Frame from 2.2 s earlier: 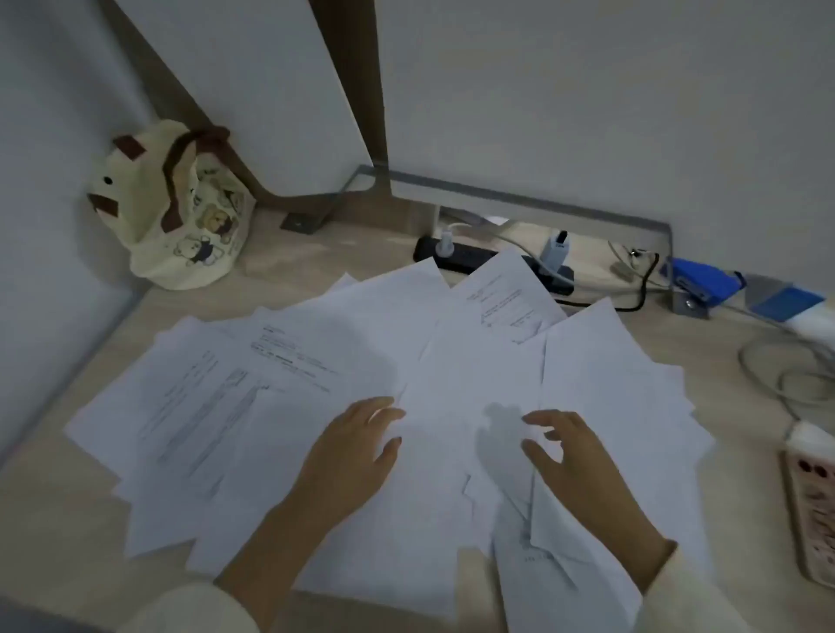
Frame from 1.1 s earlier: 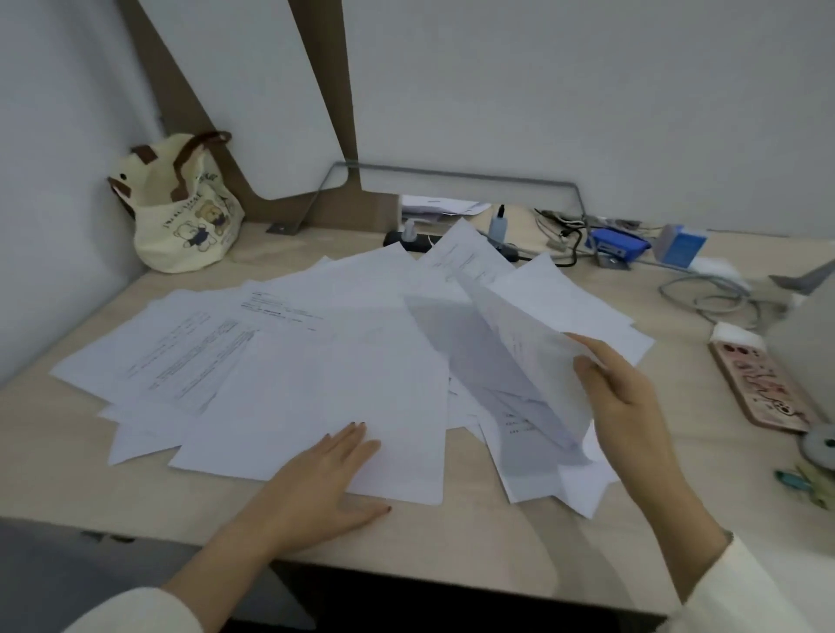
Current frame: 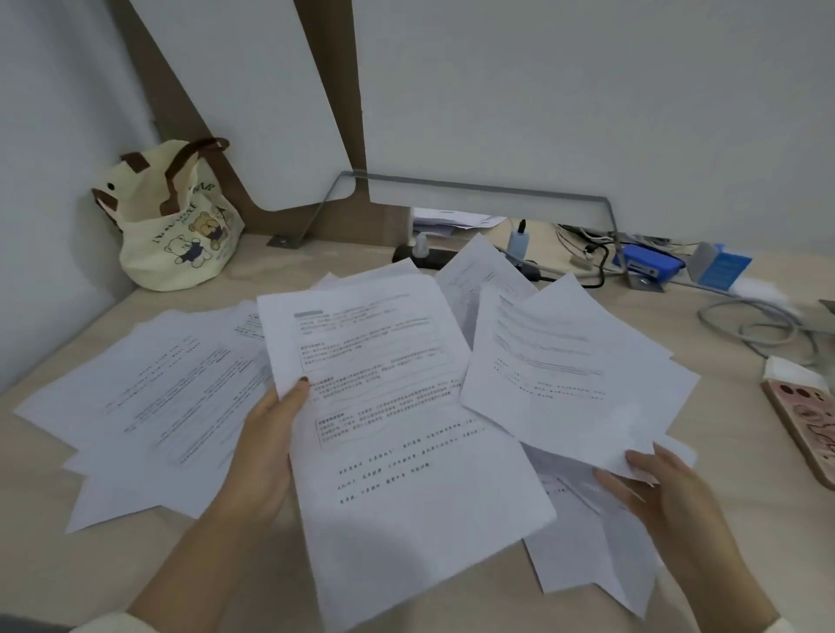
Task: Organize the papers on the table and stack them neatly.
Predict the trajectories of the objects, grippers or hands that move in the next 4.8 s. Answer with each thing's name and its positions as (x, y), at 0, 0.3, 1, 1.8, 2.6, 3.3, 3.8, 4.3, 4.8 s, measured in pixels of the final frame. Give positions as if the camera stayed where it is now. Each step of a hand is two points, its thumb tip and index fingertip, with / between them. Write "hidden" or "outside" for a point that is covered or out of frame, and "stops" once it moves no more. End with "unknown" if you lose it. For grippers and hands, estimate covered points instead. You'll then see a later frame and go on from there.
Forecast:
printed sheet with text boxes: (391, 424) (410, 452) hidden hidden hidden hidden hidden hidden hidden
printed sheet with text boxes: (568, 378) (542, 381) (409, 445) (386, 436) (368, 437) hidden hidden hidden hidden
printed sheet with text boxes: hidden hidden (526, 380) (535, 376) (483, 285) (381, 439) (374, 447) (374, 448) (347, 446)
sheet with dense text: hidden hidden hidden hidden hidden (548, 353) (548, 353) (535, 350) (467, 367)
left hand: (315, 380)/(329, 360) (334, 424)/(343, 393) (334, 392)/(353, 385) (308, 405)/(299, 366) (296, 408)/(279, 369) (290, 399)/(281, 369) (298, 411)/(279, 375) (299, 412)/(281, 375) (301, 409)/(286, 374)
right hand: (624, 455)/(614, 438) (624, 463)/(601, 434) (533, 484)/(501, 456) (526, 431)/(542, 393) (552, 354)/(533, 332) (466, 453)/(479, 465) (519, 420)/(543, 393) (535, 383)/(536, 409) (561, 280)/(521, 270)

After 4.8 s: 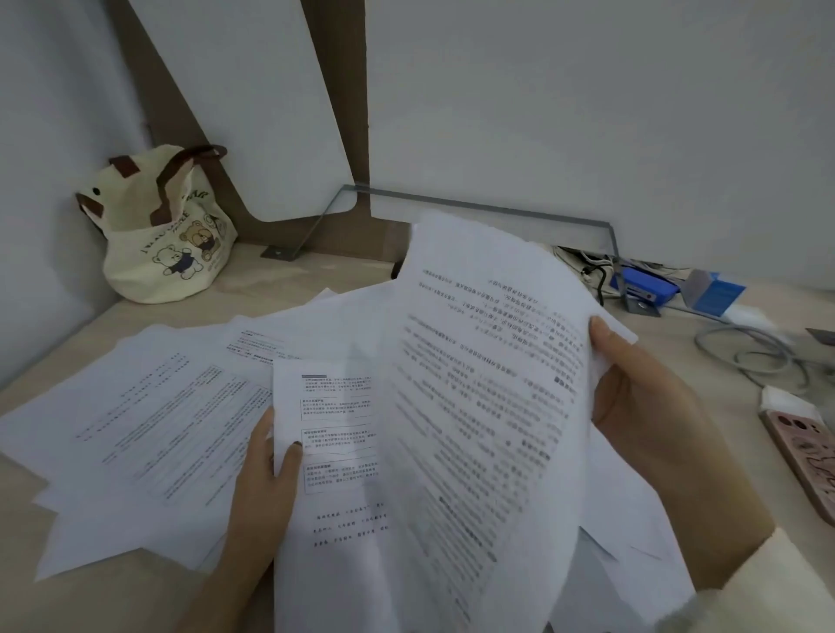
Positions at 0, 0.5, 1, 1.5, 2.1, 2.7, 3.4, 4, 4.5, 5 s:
printed sheet with text boxes: (350, 480) (389, 543) (383, 542) (355, 554) (334, 593) hidden hidden hidden hidden hidden
sheet with dense text: (485, 405) (428, 427) (418, 424) (388, 425) (389, 447) (380, 470) (381, 473) (382, 490) (366, 532) (366, 532)
sheet with dense text: hidden hidden hidden (577, 434) (577, 434) (577, 434) (585, 417) (475, 352) (437, 447) (475, 445)
sheet with dense text: hidden hidden hidden hidden hidden hidden hidden (337, 398) (325, 437) (353, 443)
left hand: (300, 440)/(283, 400) (294, 424)/(287, 390) (286, 428)/(274, 396) (309, 439)/(279, 397) (308, 440)/(279, 400) (305, 446)/(278, 400) (305, 447)/(279, 401) (304, 444)/(285, 406) (284, 427)/(290, 400) (278, 433)/(299, 432)
right hand: (592, 320)/(548, 306) (549, 431)/(538, 417) (548, 438)/(536, 441) (447, 517)/(433, 497) (455, 541)/(446, 557) (472, 513)/(485, 538) (562, 486)/(545, 454) (585, 395)/(561, 359) (524, 471)/(515, 449) (587, 443)/(579, 417)

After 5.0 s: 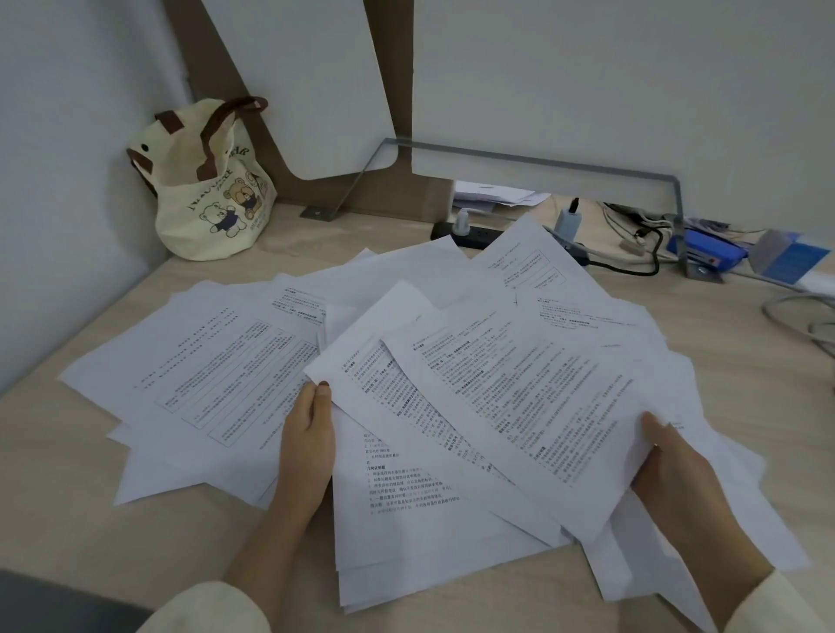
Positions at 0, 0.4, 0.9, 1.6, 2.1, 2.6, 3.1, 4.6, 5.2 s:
sheet with dense text: (522, 405) (513, 398) (472, 415) (463, 458) (450, 458) (447, 460) (454, 458) (472, 414) (474, 415)
sheet with dense text: (398, 398) (399, 398) (361, 382) (350, 382) (344, 376) (344, 368) (356, 354) (380, 334) (380, 333)
printed sheet with text boxes: (685, 424) (685, 424) (685, 424) (685, 424) (685, 424) (672, 453) (683, 453) (636, 356) (643, 357)
left hand: (326, 384)/(345, 385) (327, 380)/(347, 383) (391, 393)/(383, 371) (368, 404)/(357, 371) (359, 405)/(327, 356) (358, 402)/(335, 360) (357, 403)/(355, 392) (381, 371)/(377, 363) (380, 372)/(375, 362)
right hand: (643, 408)/(634, 382) (593, 419)/(598, 393) (530, 483)/(518, 469) (533, 462)/(517, 452) (658, 449)/(715, 431) (671, 443)/(741, 429) (681, 444)/(736, 422) (644, 389)/(688, 395) (650, 393)/(683, 393)

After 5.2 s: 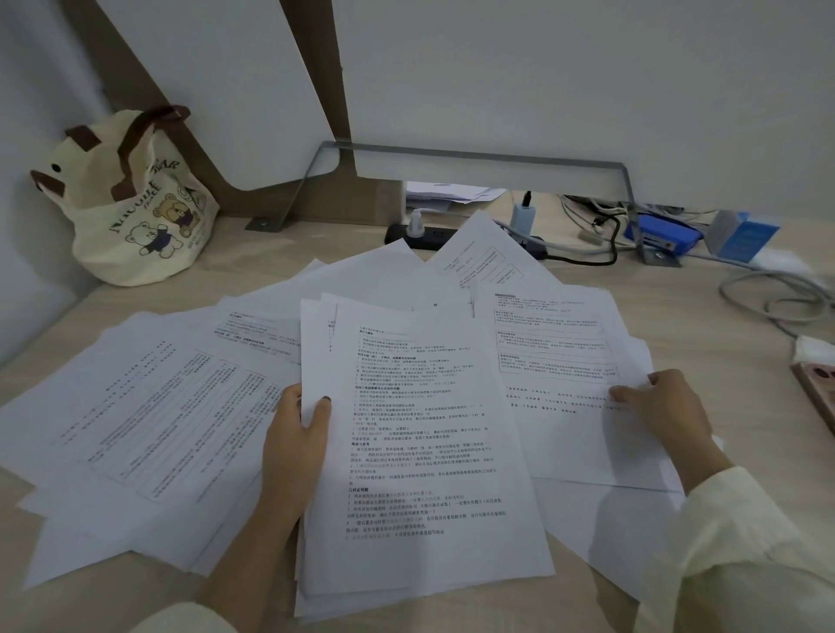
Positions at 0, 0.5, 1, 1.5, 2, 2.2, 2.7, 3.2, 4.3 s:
sheet with dense text: (420, 437) (420, 437) (420, 435) (358, 478) hidden hidden hidden hidden hidden
printed sheet with text boxes: (574, 372) (576, 372) (627, 267) (465, 410) (414, 444) (430, 402) (458, 338) (466, 338) (734, 521)
left hand: (325, 394)/(321, 384) (326, 395)/(322, 385) (326, 395)/(320, 383) (326, 407)/(329, 392) (352, 401)/(344, 366) (356, 367)/(348, 331) (367, 341)/(354, 288) (379, 383)/(372, 346) (623, 463)/(604, 480)
right hand: (611, 389)/(645, 385) (612, 388)/(638, 393) (731, 287)/(717, 277) (549, 386)/(553, 408) (504, 410)/(518, 383) (506, 378)/(503, 354) (559, 332)/(549, 286) (552, 379)/(534, 348) (820, 536)/(834, 499)

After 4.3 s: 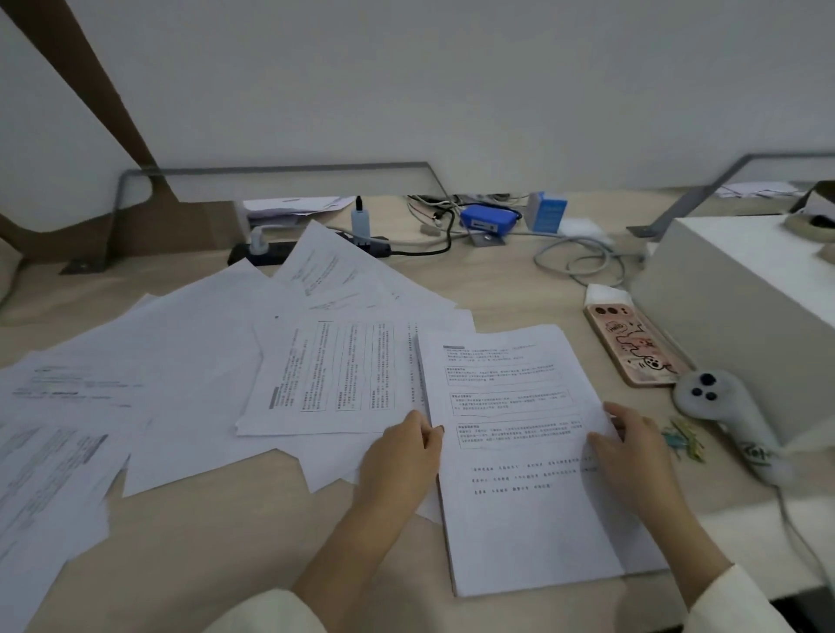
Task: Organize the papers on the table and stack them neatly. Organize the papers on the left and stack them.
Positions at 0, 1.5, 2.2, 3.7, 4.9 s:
printed sheet with text boxes: (528, 444) (308, 423) stops
printed sheet with text boxes: (39, 476) (80, 486) (227, 506) (198, 564) hidden
sheet with dense text: (72, 392) (72, 381) (137, 369) (172, 368) outside
left hand: (439, 419)/(429, 439) outside (26, 467)/outside outside outside
right hand: (589, 437)/(601, 405) (55, 489)/(41, 475) (230, 393)/(209, 410) (210, 364)/(185, 379) (17, 533)/(1, 507)

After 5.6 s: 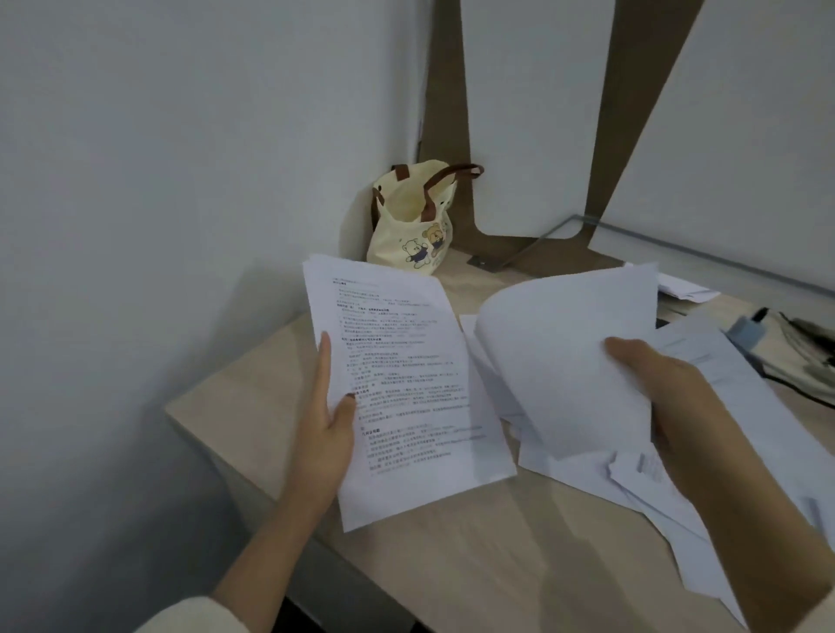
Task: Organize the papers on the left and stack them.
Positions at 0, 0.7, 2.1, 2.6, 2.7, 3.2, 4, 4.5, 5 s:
sheet with dense text: (402, 385) (475, 229) hidden hidden hidden hidden hidden hidden hidden
sheet with dense text: (574, 352) (485, 372) (391, 430) (394, 430) (395, 430) (368, 437) (334, 382) hidden hidden
sheet with dense text: (548, 357) (548, 357) (548, 357) (522, 347) (515, 344) (508, 351) (428, 457) (382, 435) (383, 437)
left hand: (359, 386)/(338, 327) (457, 339)/(455, 329) (314, 396)/(309, 376) (316, 398)/(312, 374) (317, 397)/(311, 373) (324, 401)/(320, 379) (351, 398)/(339, 389) (309, 394)/(307, 393) (309, 398)/(306, 399)
right hand: (606, 334)/(582, 356) (525, 282)/(492, 255) (498, 407)/(520, 384) (530, 385)/(535, 409) (535, 368)/(540, 392) (588, 292)/(563, 276) (497, 348)/(485, 341) (472, 376)/(489, 357) (507, 388)/(502, 369)

